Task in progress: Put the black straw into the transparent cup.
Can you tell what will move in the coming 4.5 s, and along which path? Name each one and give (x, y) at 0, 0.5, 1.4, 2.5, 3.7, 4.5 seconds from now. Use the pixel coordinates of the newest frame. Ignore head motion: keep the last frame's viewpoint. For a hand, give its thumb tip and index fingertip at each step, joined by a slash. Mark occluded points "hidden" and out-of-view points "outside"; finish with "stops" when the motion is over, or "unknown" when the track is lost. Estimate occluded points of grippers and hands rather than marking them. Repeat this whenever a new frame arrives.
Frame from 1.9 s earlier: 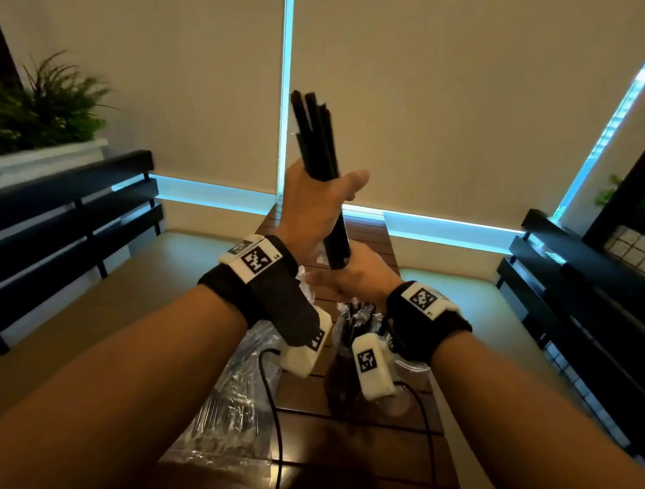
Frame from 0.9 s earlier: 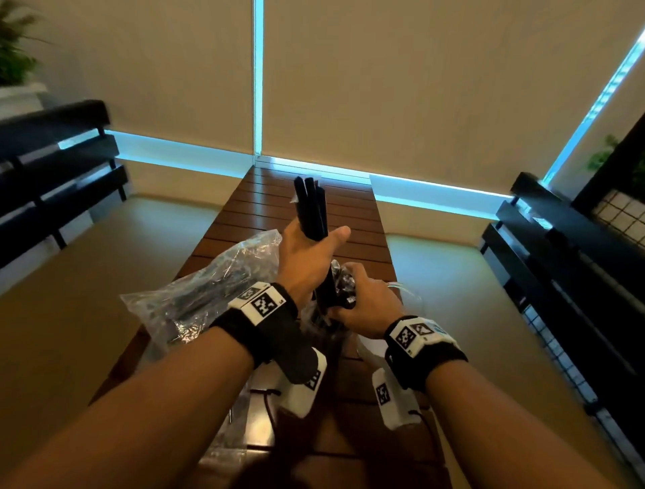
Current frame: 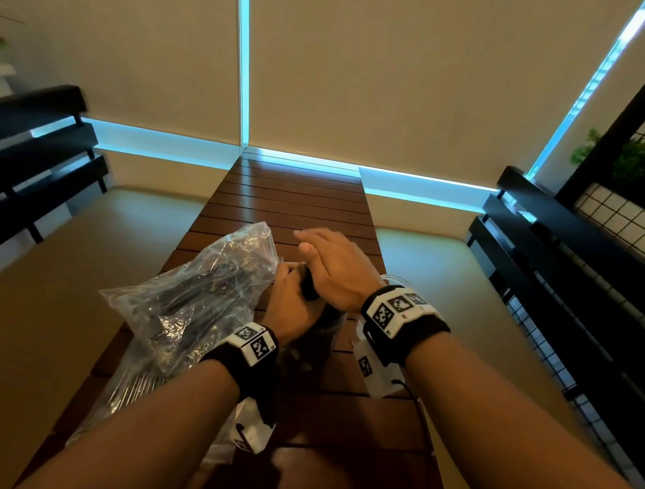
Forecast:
clear plastic bag of black straws: (197, 290) (197, 290) (197, 290) (144, 308) (173, 316) (162, 307)
left hand: (330, 294)/(324, 284) (336, 343)/(293, 258) (275, 307)/(248, 232) (120, 325)/(134, 317) (182, 337)/(174, 283) (137, 332)/(145, 325)
right hand: (305, 243)/(295, 231) (296, 282)/(296, 261) (285, 257)/(310, 233) (222, 301)/(212, 305) (212, 319)/(203, 303) (210, 281)/(207, 274)

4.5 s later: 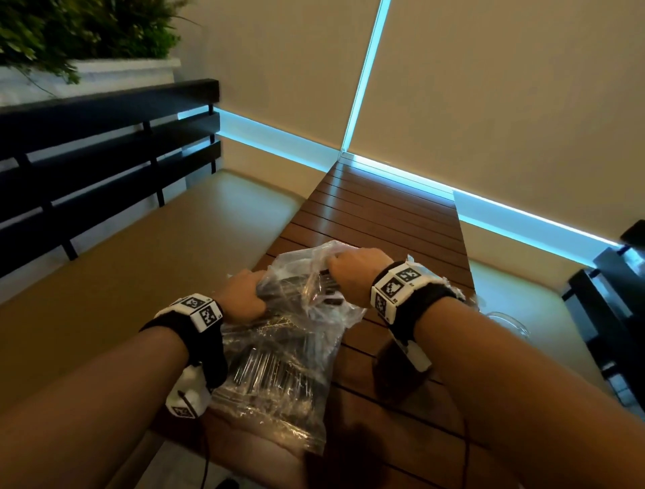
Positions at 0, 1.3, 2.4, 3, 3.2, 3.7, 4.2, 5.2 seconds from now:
bundle of black straws: (321, 281) (417, 168) (434, 214) (427, 244) (421, 260) (445, 288) (430, 300) hidden
clear plastic bag of black straws: (292, 290) (413, 306) stops
left hand: (259, 306)/(269, 302) (474, 158)/(454, 176) (468, 227)/(446, 237) (463, 225)/(453, 237) (453, 246)/(444, 260) (482, 288)/(464, 290) (458, 300)/(438, 311) (388, 303)/(404, 302)
right hand: (333, 277)/(329, 269) (385, 265)/(410, 233) (552, 175)/(515, 170) (420, 322)/(449, 291) (430, 325)/(452, 291) (430, 322)/(450, 292) (483, 228)/(482, 207) (421, 294)/(422, 272)

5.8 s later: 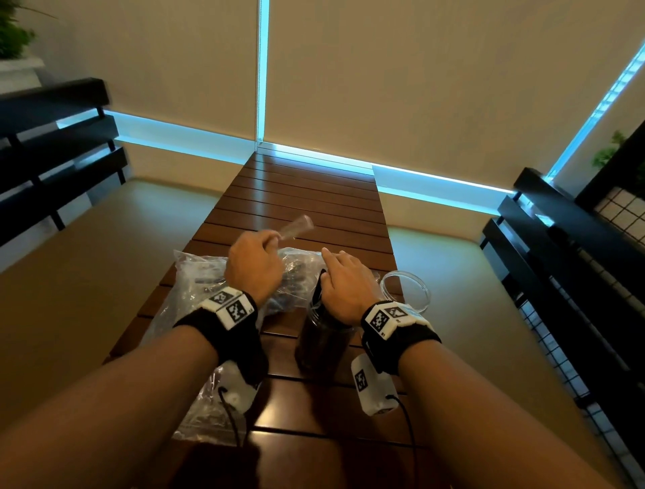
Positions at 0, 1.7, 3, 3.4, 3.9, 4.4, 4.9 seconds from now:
bundle of black straws: hidden hidden (237, 256) (256, 223) (301, 151) (251, 178) (214, 158)
clear plastic bag of black straws: (227, 282) (212, 233) (193, 251) (190, 242) (207, 271) (188, 286) (188, 286)
clear straw wrapper: (287, 232) (278, 397) stops
clear straw wrapper: hidden hidden hidden hidden (301, 193) (292, 217) (280, 246)
left hand: (274, 236)/(281, 237) (180, 245)/(191, 238) (153, 259)/(156, 254) (140, 264)/(138, 264) (209, 285)/(184, 269) (275, 146)/(280, 164) (218, 117)/(225, 127)
right hand: (324, 272)/(326, 248) (262, 245)/(261, 236) (258, 270)/(258, 257) (285, 238)/(286, 221) (326, 193)/(327, 188) (262, 237)/(272, 225) (276, 253)/(296, 259)

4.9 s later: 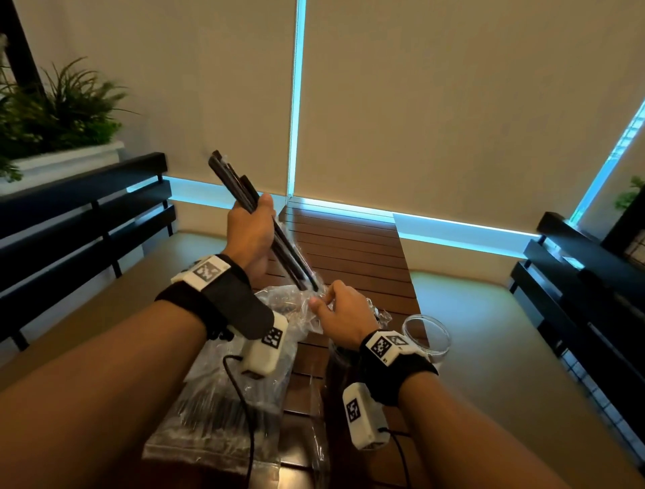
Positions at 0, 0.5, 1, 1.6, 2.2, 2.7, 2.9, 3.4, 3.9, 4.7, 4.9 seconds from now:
bundle of black straws: (264, 224) (271, 237) (275, 266) (301, 252) (329, 238) (323, 273) (337, 279) (329, 275) (348, 303) hidden hidden
clear straw wrapper: (315, 292) (293, 318) (312, 329) (339, 442) stops
left hand: (269, 195)/(273, 200) (281, 211)/(281, 214) (289, 242)/(287, 240) (336, 288)/(338, 277) (368, 226)/(347, 236) (351, 252)/(337, 265) (360, 257)/(346, 268) (352, 257)/(342, 266) (371, 295)/(358, 307) (353, 320)/(353, 311) (330, 308)/(336, 305)
right hand: (309, 297)/(326, 302) (298, 341)/(294, 339) (296, 371)/(299, 357) (303, 212)/(299, 234) (306, 313)/(311, 300) (348, 346)/(372, 277) (337, 353)/(363, 298) (344, 336)/(363, 307) (347, 350)/(360, 304) (341, 284)/(336, 275) (338, 294)/(335, 283)

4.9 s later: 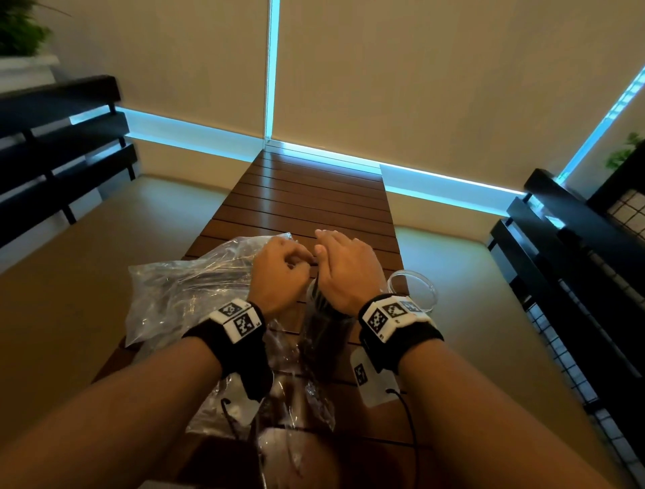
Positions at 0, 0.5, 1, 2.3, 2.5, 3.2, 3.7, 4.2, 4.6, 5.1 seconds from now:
bundle of black straws: hidden hidden hidden hidden hidden hidden (271, 204) (296, 208) (326, 207) (298, 214)
clear plastic bag of black straws: (202, 282) (220, 271) (201, 261) (192, 277) (181, 279) (188, 291) (191, 233) (196, 273) stops
clear straw wrapper: hidden hidden hidden hidden hidden hidden (238, 200) (271, 169) (246, 253) (292, 420)
left hand: (308, 261)/(315, 258) (249, 282)/(234, 236) (199, 274)/(198, 247) (175, 278)/(201, 246) (175, 272)/(191, 244) (166, 285)/(190, 255) (173, 262)/(162, 237) (305, 218)/(289, 229) (246, 244)/(249, 244) (305, 186)/(314, 216)
right hand: (318, 245)/(315, 233) (291, 279)/(304, 246) (288, 255)/(284, 252) (233, 294)/(233, 282) (210, 286)/(212, 270) (210, 302)/(210, 285) (286, 224)/(292, 219) (280, 251)/(298, 235) (302, 219)/(315, 238) (294, 245)/(309, 234)

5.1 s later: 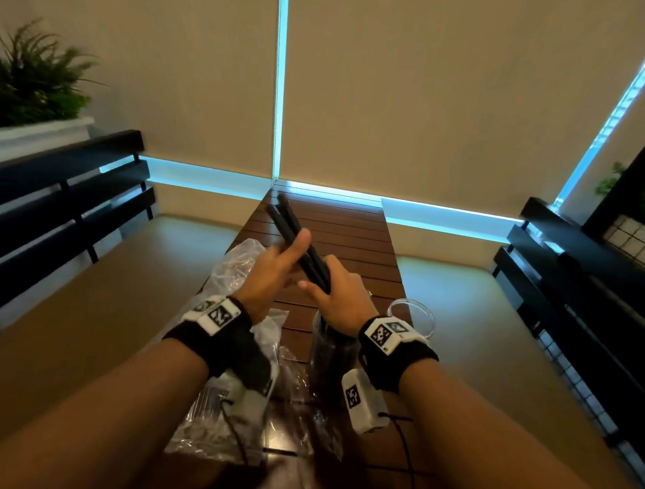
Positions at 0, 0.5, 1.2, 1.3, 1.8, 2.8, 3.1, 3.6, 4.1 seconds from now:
bundle of black straws: (304, 252) (302, 219) (309, 263) (305, 263) (323, 275) hidden hidden hidden hidden
left hand: (309, 231)/(317, 254) (342, 205)/(314, 218) (332, 239)/(318, 252) (327, 239)/(314, 251) (347, 259)/(330, 268) (361, 273)/(359, 262) (368, 296)/(351, 264) (339, 261)/(335, 270) (336, 364)/(340, 316)
right hand: (301, 280)/(314, 269) (281, 286)/(296, 286) (318, 321)/(364, 281) (322, 320)/(363, 283) (328, 321)/(360, 287) (322, 330)/(355, 290) (321, 329)/(352, 289) (320, 318)/(357, 267) (333, 299)/(330, 292)

